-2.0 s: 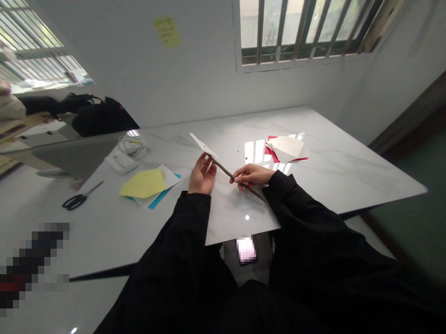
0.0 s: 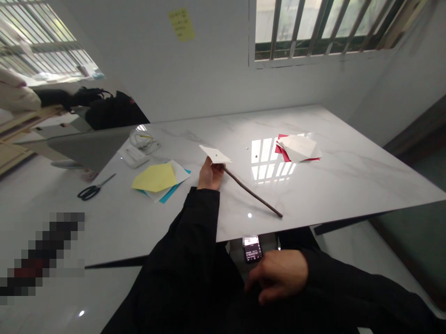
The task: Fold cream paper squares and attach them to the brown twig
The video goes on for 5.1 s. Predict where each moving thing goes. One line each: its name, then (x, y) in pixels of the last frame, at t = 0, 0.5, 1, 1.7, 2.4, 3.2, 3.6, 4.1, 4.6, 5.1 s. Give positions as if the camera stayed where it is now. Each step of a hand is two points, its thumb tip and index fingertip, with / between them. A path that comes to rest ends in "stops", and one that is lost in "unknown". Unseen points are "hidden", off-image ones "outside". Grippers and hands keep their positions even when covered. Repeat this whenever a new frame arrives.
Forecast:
brown twig: (250, 192) (249, 196) (256, 207) (256, 209) (258, 208) (240, 211) (257, 210) (247, 207) (240, 203) (240, 203)
cream paper square: (215, 155) (217, 155) (231, 159) (230, 159) (231, 159) (232, 159) (234, 160) (239, 155) (249, 147) (245, 150)
small metal thumbtack: (216, 155) (218, 155) (231, 158) (230, 158) (230, 159) (233, 158) (235, 159) (240, 153) (249, 147) (245, 151)
left hand: (212, 151)/(214, 154) (215, 151)/(217, 151) (228, 154)/(231, 149) (227, 154)/(231, 149) (227, 152)/(232, 148) (232, 156)/(234, 150) (233, 154)/(236, 152) (233, 158)/(232, 155) (229, 161)/(231, 150) (249, 160)/(248, 153)
right hand: (265, 309)/(249, 298) (246, 147)/(243, 145) (241, 156)/(241, 155) (239, 163)/(238, 160) (240, 167)/(238, 162) (240, 164)/(238, 161) (240, 165)/(239, 160) (245, 158)/(245, 155) (254, 150)/(258, 151) (250, 155)/(249, 153)

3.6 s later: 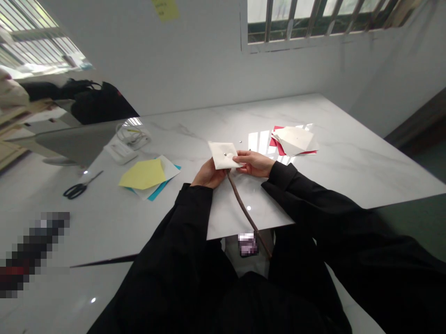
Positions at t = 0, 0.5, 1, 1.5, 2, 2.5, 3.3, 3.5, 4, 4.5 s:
brown twig: (245, 210) (234, 206) (227, 202) stops
cream paper square: (225, 155) (230, 149) (241, 141) (236, 144) (235, 147) stops
small metal thumbtack: (226, 154) (231, 147) (241, 140) (236, 145) (232, 150) (233, 149) hidden hidden hidden hidden
left hand: (223, 149)/(228, 146) (224, 153)/(223, 149) (220, 155)/(223, 144) (240, 155)/(240, 147) (234, 153)/(234, 147) (234, 154)/(232, 148) (233, 155)/(231, 153) stops
right hand: (231, 160)/(230, 155) (237, 153)/(237, 149) (247, 144)/(251, 145) (242, 149)/(241, 147) (237, 153)/(238, 150) (239, 152)/(241, 149) (237, 155)/(240, 151) (236, 155)/(239, 151) (236, 156)/(239, 152) (237, 155)/(243, 151)

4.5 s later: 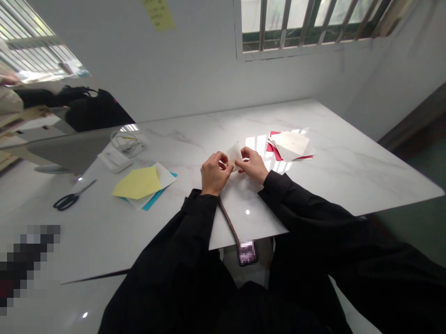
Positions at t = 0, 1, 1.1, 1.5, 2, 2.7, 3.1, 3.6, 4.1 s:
cream paper square: (233, 156) (252, 138) (251, 138) (239, 149) (238, 152) (233, 150) (233, 151) (228, 150) (235, 149)
left hand: (229, 164)/(228, 163) (221, 164)/(224, 164) (230, 165)/(234, 165) (234, 152)/(226, 141) (229, 149)/(228, 143) (220, 159)/(218, 143) (222, 159)/(225, 145) (211, 147)/(211, 148) (229, 156)/(227, 143)
right hand: (235, 162)/(241, 158) (259, 138)/(262, 131) (258, 139)/(261, 132) (243, 144)/(246, 134) (239, 153)/(243, 132) (241, 142)/(241, 146) (241, 158)/(242, 150) (240, 144)/(240, 146) (249, 136)/(246, 144)

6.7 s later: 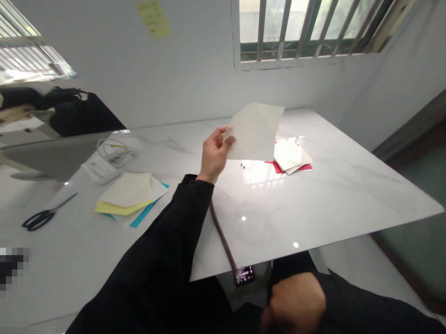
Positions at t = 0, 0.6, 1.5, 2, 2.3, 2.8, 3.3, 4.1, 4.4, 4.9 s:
cream paper square: (255, 132) (224, 165) (227, 165) (227, 169) (221, 165) (221, 162) (222, 166) (217, 171) (219, 165) (220, 168)
left hand: (238, 136)/(235, 133) (208, 157)/(209, 165) (224, 167)/(218, 158) (223, 168)/(218, 159) (219, 165)/(213, 158) (194, 150)/(215, 149) (201, 151)/(210, 145) (187, 153)/(207, 150) (178, 153)/(203, 145) (195, 156)/(219, 150)
right hand: outside (232, 165)/(236, 155) (232, 171)/(232, 160) (234, 169)/(233, 164) (234, 165)/(238, 166) (241, 158)/(240, 157) (235, 162)/(235, 165) (232, 170)/(232, 169) stops

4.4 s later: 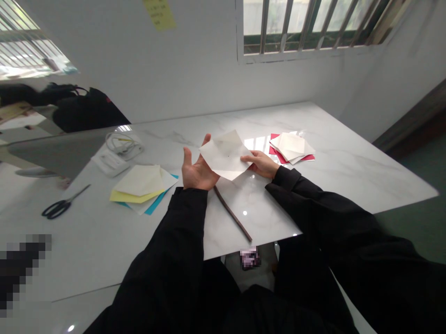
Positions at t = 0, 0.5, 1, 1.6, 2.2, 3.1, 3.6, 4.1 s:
cream paper square: (226, 155) (228, 157) (225, 156) (223, 156) (232, 162) stops
left hand: (188, 142)/(210, 136) (204, 145)/(226, 140) (218, 154)/(215, 143) (217, 153)/(215, 151) (232, 162)/(227, 155) stops
right hand: (240, 158)/(240, 157) (239, 159)/(238, 158) (240, 150)/(241, 153) (239, 156)/(236, 154) (236, 162)/(234, 157) (235, 163)/(233, 157) (235, 164)/(233, 159) (231, 165)/(232, 165)

